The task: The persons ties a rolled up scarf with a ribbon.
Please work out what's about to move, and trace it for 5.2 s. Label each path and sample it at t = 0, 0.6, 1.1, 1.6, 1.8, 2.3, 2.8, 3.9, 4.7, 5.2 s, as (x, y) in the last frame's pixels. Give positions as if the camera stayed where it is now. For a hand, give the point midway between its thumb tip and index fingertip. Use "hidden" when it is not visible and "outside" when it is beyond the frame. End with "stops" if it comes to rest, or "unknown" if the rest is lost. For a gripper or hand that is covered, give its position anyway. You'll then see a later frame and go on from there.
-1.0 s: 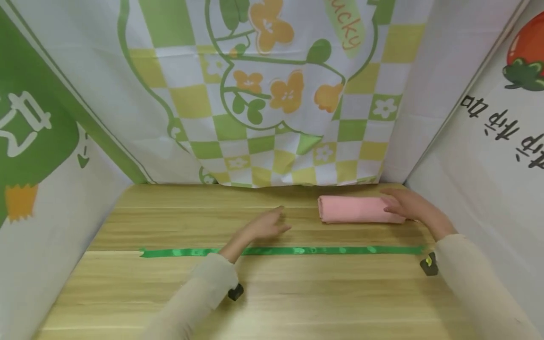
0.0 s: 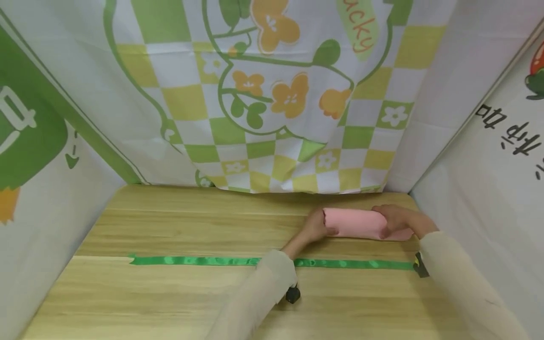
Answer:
rolled pink scarf: (361, 224) (360, 219) (357, 210) (347, 201) (339, 199) (305, 207) (291, 213) (280, 255) stops
left hand: (325, 223) (324, 218) (318, 204) (304, 182) (296, 177) (275, 161) (268, 149) (270, 199) (275, 213) (251, 226)
right hand: (365, 223) (368, 221) (368, 214) (352, 213) (341, 214) (300, 222) unknown

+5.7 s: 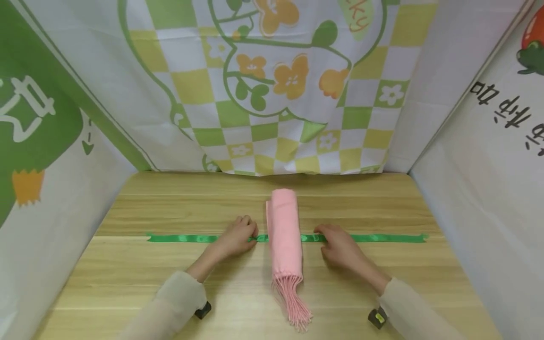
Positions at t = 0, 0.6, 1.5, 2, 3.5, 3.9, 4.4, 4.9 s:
left hand: (249, 239) (249, 238) (251, 233) (249, 222) (255, 224) (249, 220) (244, 216) (250, 220)
right hand: (311, 239) (312, 237) (312, 228) (307, 218) stops

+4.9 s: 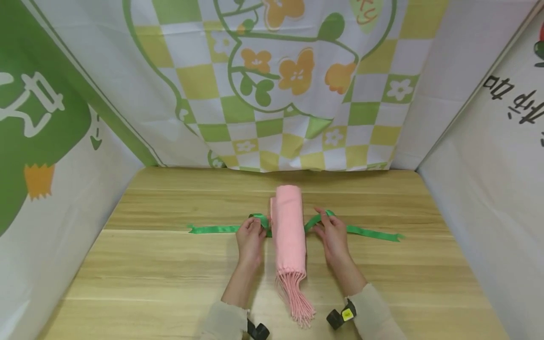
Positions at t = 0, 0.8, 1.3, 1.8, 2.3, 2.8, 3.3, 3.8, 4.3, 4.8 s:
green ribbon: (307, 227) (308, 226) (305, 220) (301, 215) (296, 211) (295, 211) (294, 211) (292, 215) (291, 216) (293, 220)
left hand: (255, 217) (261, 208) (271, 206) (279, 205) (282, 206) (286, 210) (285, 209) (283, 208) (280, 207) (279, 210)
right hand: (310, 213) (306, 209) (299, 207) (294, 205) (289, 204) (286, 203) (286, 203) (287, 209) (293, 205) (290, 203)

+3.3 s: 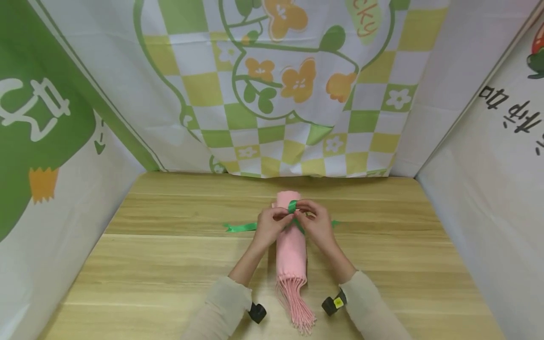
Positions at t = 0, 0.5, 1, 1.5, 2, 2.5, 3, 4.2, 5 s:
green ribbon: (295, 216) (293, 220) (292, 221) stops
left hand: (286, 214) (284, 213) (282, 212) (280, 214) (252, 206) (219, 214) (210, 221) (244, 245) (272, 236)
right hand: (287, 208) (288, 214) (294, 210) (291, 208) (321, 198) (351, 209) (356, 218) unknown

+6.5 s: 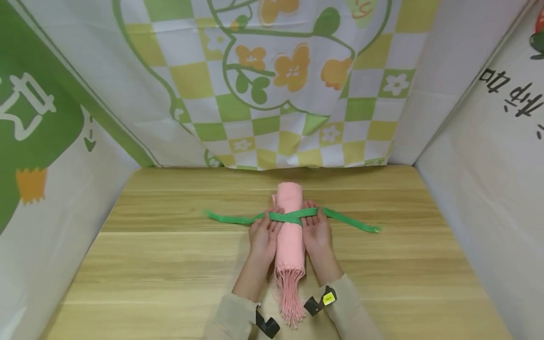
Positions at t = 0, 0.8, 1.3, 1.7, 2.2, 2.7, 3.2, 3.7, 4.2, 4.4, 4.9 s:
left hand: (262, 209) (269, 206) (274, 204) (279, 199) (284, 205) (281, 202) stops
right hand: (309, 204) (300, 202) (297, 198) (292, 195) (283, 196) (287, 198) (286, 196) (290, 199) (284, 205) stops

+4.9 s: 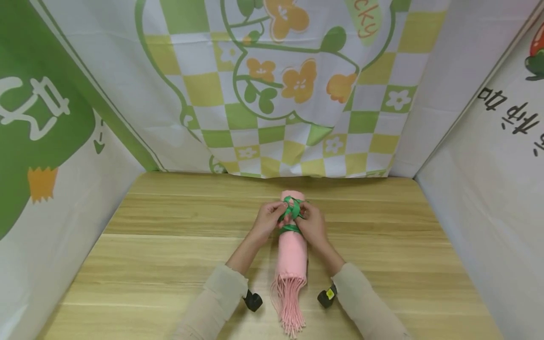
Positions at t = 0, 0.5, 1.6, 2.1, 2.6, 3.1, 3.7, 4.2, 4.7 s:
left hand: (281, 208) (281, 209) (282, 206) (279, 206) (275, 216) (269, 220) (251, 221) (241, 219) (235, 211)
right hand: (287, 213) (287, 206) (296, 201) (300, 201) (304, 210) (301, 218) (323, 219) (331, 218) (340, 216)

